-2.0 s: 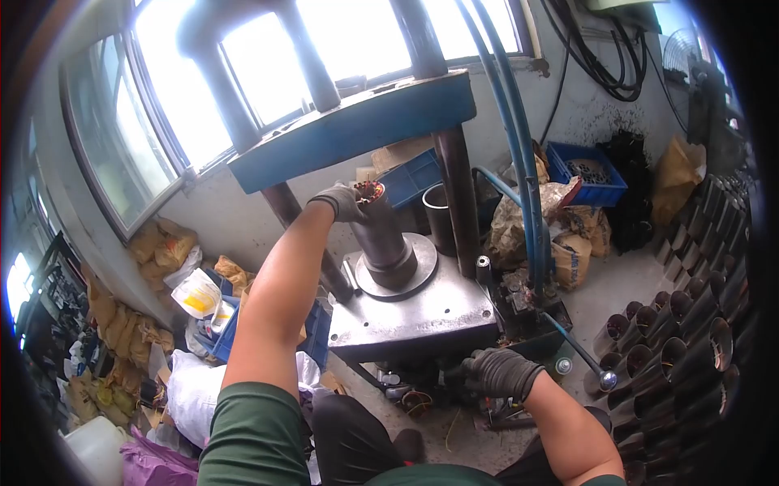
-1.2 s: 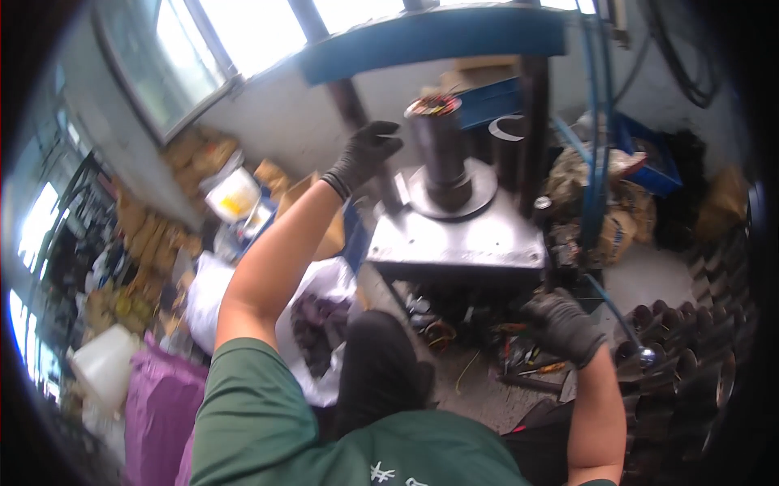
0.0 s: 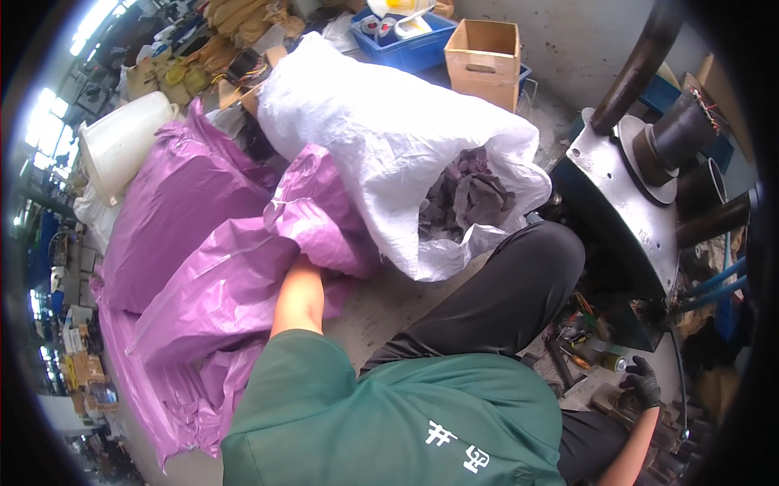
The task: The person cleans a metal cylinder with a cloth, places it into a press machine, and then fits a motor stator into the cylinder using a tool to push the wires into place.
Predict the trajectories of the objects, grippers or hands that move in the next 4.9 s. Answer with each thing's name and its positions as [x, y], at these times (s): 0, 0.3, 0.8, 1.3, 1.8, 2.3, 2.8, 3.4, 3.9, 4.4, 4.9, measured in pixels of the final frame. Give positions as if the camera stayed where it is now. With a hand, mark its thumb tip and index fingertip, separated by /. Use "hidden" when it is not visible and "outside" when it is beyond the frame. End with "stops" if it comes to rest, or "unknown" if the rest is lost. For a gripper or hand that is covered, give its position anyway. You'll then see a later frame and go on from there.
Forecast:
shiny steel cylinder sleeve: hidden hidden [366, 296] [691, 238] [602, 338] [610, 338] [538, 335] hidden hidden [555, 353] [542, 358]
gray wrapping cloth: hidden hidden [369, 296] [686, 233] [604, 338] [622, 346] [543, 333] [574, 317] [604, 330] [505, 183] [500, 188]
left hand: [324, 228]/[313, 217] [330, 235]/[321, 222] [380, 285]/[382, 264] [665, 259]/[674, 217] [621, 327]/[622, 306] [614, 292]/[622, 272] [606, 289]/[600, 280] [612, 317]/[627, 309] [643, 298]/[642, 325] [501, 185]/[515, 169] [497, 179]/[502, 157]
right hand: [629, 379]/[632, 359] [621, 392]/[626, 372] [619, 384]/[624, 363] [674, 336]/[676, 307] [621, 354]/[611, 341] [642, 366]/[633, 342] [524, 343]/[531, 326] [627, 313]/[622, 298] [637, 319]/[645, 314] [593, 328]/[599, 316] [540, 370]/[549, 359]

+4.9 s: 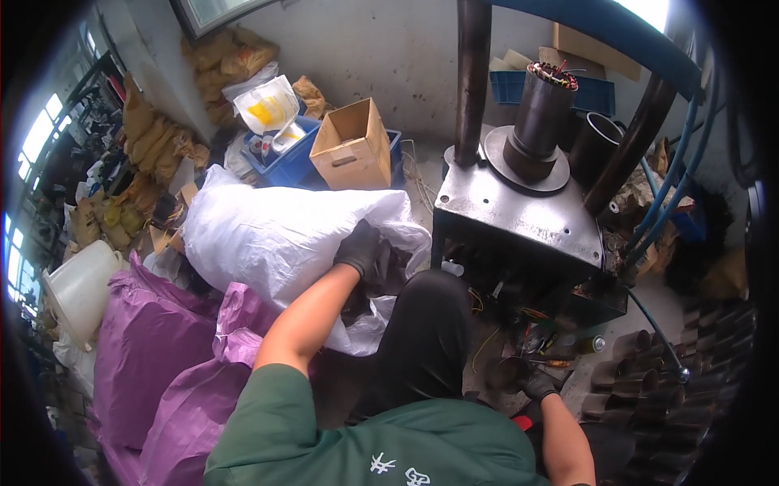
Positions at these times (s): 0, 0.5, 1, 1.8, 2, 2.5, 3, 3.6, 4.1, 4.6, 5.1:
shiny steel cylinder sleeve: [509, 374] [494, 365] [539, 319] [504, 87] [511, 68] [539, 62] [514, 42] [558, 42] [582, 59] [537, 45] [536, 51]
press lever with ball knob: [658, 330] [658, 330] [658, 330] [665, 269] [661, 274] [657, 280] [656, 281] [658, 277] [662, 285] [659, 294] [657, 296]
left hand: [379, 252]/[377, 230] [375, 259]/[374, 244] [500, 337]/[533, 305] [464, 105]/[453, 100] [478, 83]/[463, 79] [504, 53]/[499, 28] [485, 9]/[475, 18] [540, 9]/[526, 7] [561, 53]/[548, 34] [530, 16]/[510, 17] [529, 28]/[510, 25]
right hand: [514, 384]/[518, 370] [504, 367]/[514, 354] [546, 342]/[547, 332] [690, 251]/[708, 240] [690, 249]/[714, 242] [690, 254]/[705, 242] [688, 249]/[702, 239] [687, 248]/[699, 237] [692, 262]/[700, 248] [678, 277]/[678, 273] [671, 283]/[672, 280]

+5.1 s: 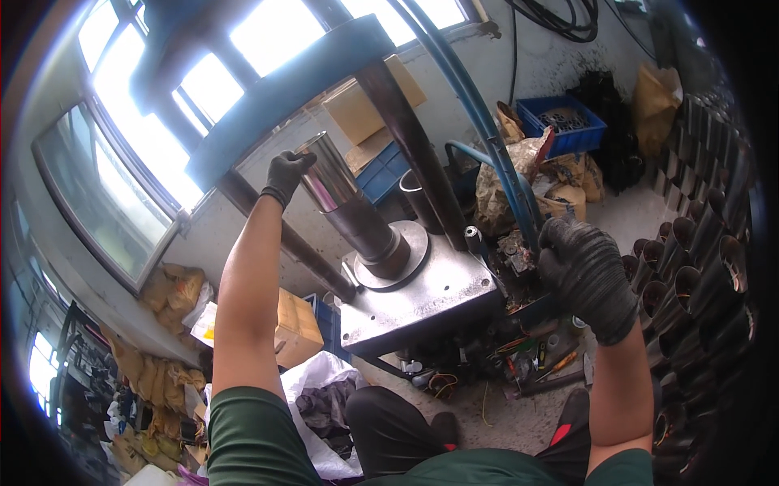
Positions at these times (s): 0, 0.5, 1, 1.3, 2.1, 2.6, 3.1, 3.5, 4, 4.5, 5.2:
press lever with ball knob: [551, 270] [546, 272] [573, 298] [576, 315] [573, 315] [563, 314] [562, 314] [563, 301] [562, 301] [564, 302] [565, 242]
left hand: [314, 155]/[306, 164] [320, 156]/[310, 160] [369, 235]/[351, 231] [399, 283]/[388, 278] [407, 273]/[384, 256] stops
right hand: [546, 251]/[550, 243] [552, 257]/[548, 239] [592, 341]/[588, 324] [602, 386]/[607, 379] [594, 378]/[604, 376] [590, 376]/[597, 374] [591, 376]/[594, 371] [604, 356]/[600, 346] [604, 353]/[605, 350] [605, 355]/[600, 348] [572, 163]/[564, 124]

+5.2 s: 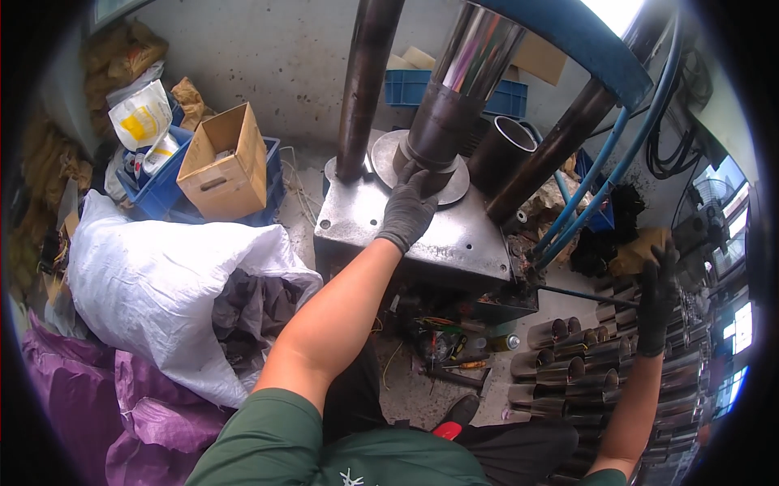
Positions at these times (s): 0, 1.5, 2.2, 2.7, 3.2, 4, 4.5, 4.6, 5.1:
press lever with ball knob: [596, 298] [561, 337] [561, 340] [560, 342] [560, 342] [561, 332] [562, 340] stops
right hand: [649, 264]/[662, 240] [570, 396]/[569, 387] [565, 401]/[561, 389] [554, 410]/[555, 400] [555, 405]/[561, 402] [571, 390]/[569, 378] [567, 401]/[562, 393] stops

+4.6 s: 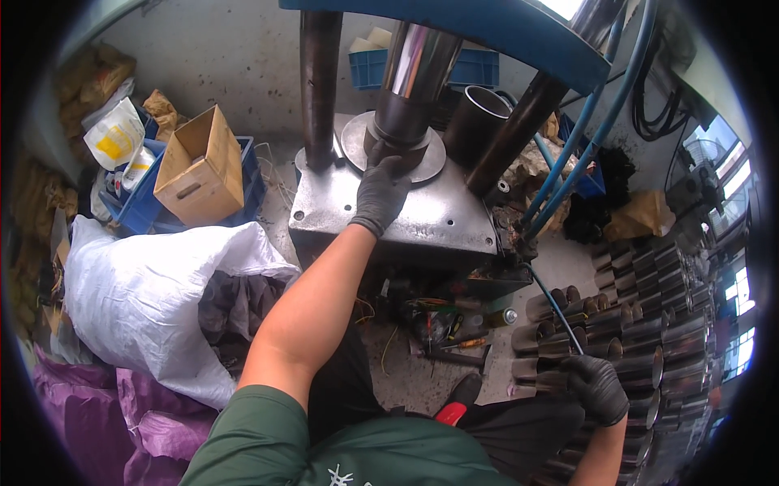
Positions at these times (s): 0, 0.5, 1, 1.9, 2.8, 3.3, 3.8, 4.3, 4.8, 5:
press lever with ball knob: [559, 312] [558, 312] [559, 312] [559, 309] [559, 312] [560, 312] [585, 254] [590, 244] stops
left hand: [405, 179]/[401, 159] [406, 181]/[401, 160] [407, 182]/[402, 159] [405, 182]/[400, 159] [404, 183]/[399, 159] [405, 180]/[400, 159] [393, 143]/[371, 115] [403, 118]/[376, 94] [401, 144]/[395, 112] [464, 232]/[470, 205]
right hand: [570, 375]/[565, 365] [572, 373]/[565, 365] [572, 373]/[566, 366] [574, 374]/[567, 365] [575, 373]/[565, 365] [574, 377]/[569, 371] [643, 207]/[642, 198] [630, 181]/[629, 182] stops

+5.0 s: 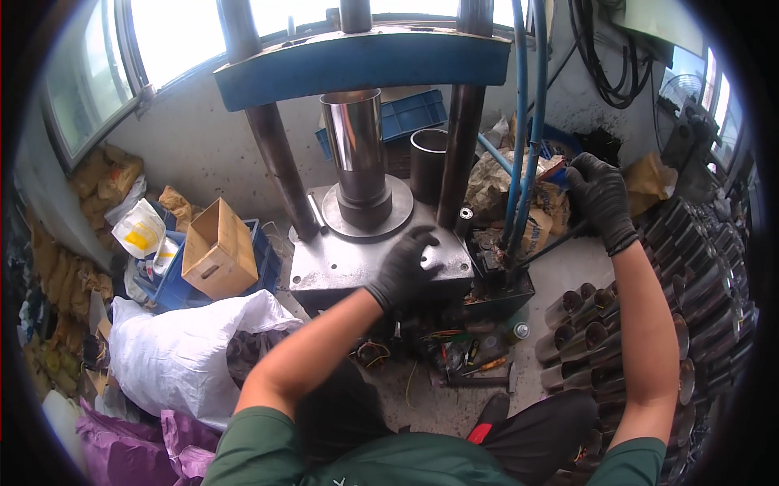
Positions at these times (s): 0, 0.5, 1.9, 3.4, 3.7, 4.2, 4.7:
shiny steel cylinder sleeve: [354, 130] [354, 130] [393, 150] [435, 301] [441, 308] [446, 314] [452, 305]
motor stator with colored wires: [362, 182] [362, 182] [370, 176] [409, 240] [420, 247] stops
press lever with ball knob: [560, 239] [561, 258] hidden [567, 312] stops
left hand: [436, 263]/[433, 239] [472, 348]/[471, 342] [366, 209]/[377, 198] [407, 216]/[408, 213] [431, 209]/[419, 211] [430, 207]/[420, 210] [434, 222]/[427, 221]
right hand: [572, 167]/[575, 168] [586, 201]/[589, 202] [367, 189]/[375, 179] [433, 333]/[447, 320] [458, 328]/[453, 317] [472, 331]/[450, 313] [482, 318]/[466, 306]

